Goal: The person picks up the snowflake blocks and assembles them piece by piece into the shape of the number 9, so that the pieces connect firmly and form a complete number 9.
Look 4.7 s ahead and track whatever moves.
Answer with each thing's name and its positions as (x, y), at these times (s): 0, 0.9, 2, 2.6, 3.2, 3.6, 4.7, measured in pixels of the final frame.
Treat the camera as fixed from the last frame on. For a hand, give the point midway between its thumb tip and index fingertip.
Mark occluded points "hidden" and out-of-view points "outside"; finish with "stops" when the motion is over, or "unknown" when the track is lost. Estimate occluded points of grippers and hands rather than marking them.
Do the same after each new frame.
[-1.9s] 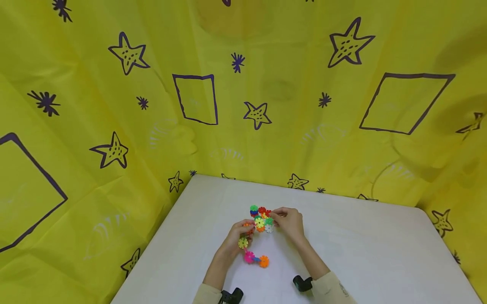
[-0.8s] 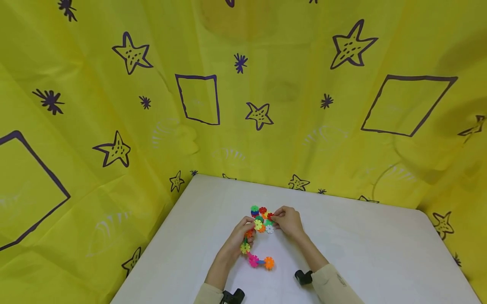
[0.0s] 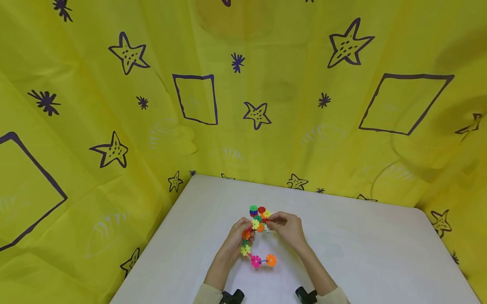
red snowflake block: (265, 220) (265, 226) stops
white snowflake block: hidden (277, 216) hidden hidden (278, 218) (274, 225) (268, 232)
left hand: (255, 225) (256, 227) (259, 227) (259, 228) (262, 227) (265, 229) (266, 233)
right hand: (271, 224) (269, 229) (276, 224) (282, 215) (282, 219) (281, 223) (276, 230)

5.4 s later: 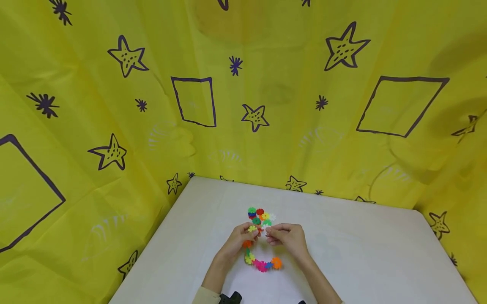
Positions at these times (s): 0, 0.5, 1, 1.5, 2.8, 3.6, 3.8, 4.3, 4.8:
multicolored snowflake block chain: (250, 258) (248, 258) (249, 261) (251, 263) (251, 270) stops
white snowflake block: (264, 234) (263, 228) (259, 228) (258, 228) (259, 233) (255, 230) (254, 230) stops

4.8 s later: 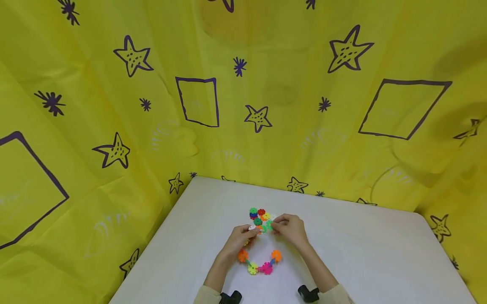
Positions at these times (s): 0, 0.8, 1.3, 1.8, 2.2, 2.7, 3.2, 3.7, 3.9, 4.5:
multicolored snowflake block chain: (253, 269) (255, 268) (256, 270) (255, 269) (255, 270) (256, 269) (257, 268) (261, 270) (263, 269) (264, 273)
white snowflake block: (253, 228) (254, 227) (254, 229) (253, 228) (251, 230) (248, 233) (245, 235) (247, 236) stops
light green snowflake block: (269, 224) (268, 231) (267, 232) (265, 232) (261, 230) (259, 228) (256, 226) (258, 226) (257, 226) (258, 230)

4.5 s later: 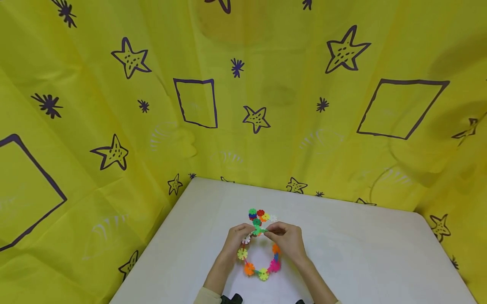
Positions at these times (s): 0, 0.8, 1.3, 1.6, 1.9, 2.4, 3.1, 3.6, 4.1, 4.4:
light green snowflake block: (257, 231) (257, 231) (258, 232) (257, 231) (253, 229) (253, 232) (249, 227) stops
white snowflake block: (272, 218) (272, 218) (272, 218) (272, 218) (273, 218) (273, 218) (272, 220) (268, 226) (265, 232) (265, 231)
right hand: (269, 234) (269, 234) (268, 234) (267, 233) (273, 224) (276, 219) (276, 220) (274, 225) (271, 231) (271, 231)

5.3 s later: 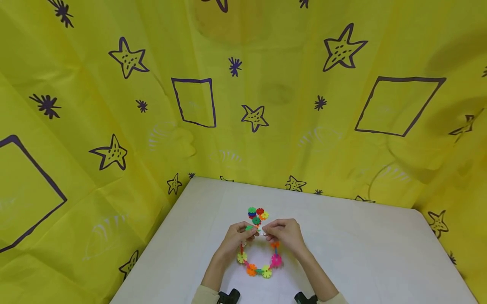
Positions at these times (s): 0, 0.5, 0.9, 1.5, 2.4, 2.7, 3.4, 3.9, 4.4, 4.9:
white snowflake block: hidden (243, 243) (242, 245) (241, 246) (241, 248) (241, 249) (240, 251) stops
light green snowflake block: (249, 228) (247, 227) (245, 229) (245, 229) (246, 235) stops
yellow snowflake block: (265, 215) (265, 215) (266, 215) (268, 216) (265, 225) (263, 229) (261, 232) stops
right hand: (269, 230) (273, 217) (271, 215) (273, 218) (270, 228) (268, 232) (267, 234) (265, 235) (269, 227) (268, 218)

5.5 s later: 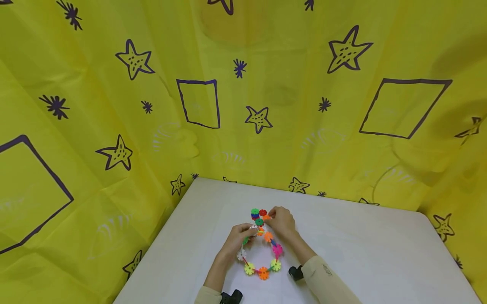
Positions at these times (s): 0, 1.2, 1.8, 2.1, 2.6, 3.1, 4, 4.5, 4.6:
orange snowflake block: (267, 218) (267, 227) (266, 229) (265, 230) (263, 230) stops
right hand: (271, 219) (274, 229) (273, 232) (272, 232) (271, 228) (267, 222) (270, 224) (274, 226) (274, 226)

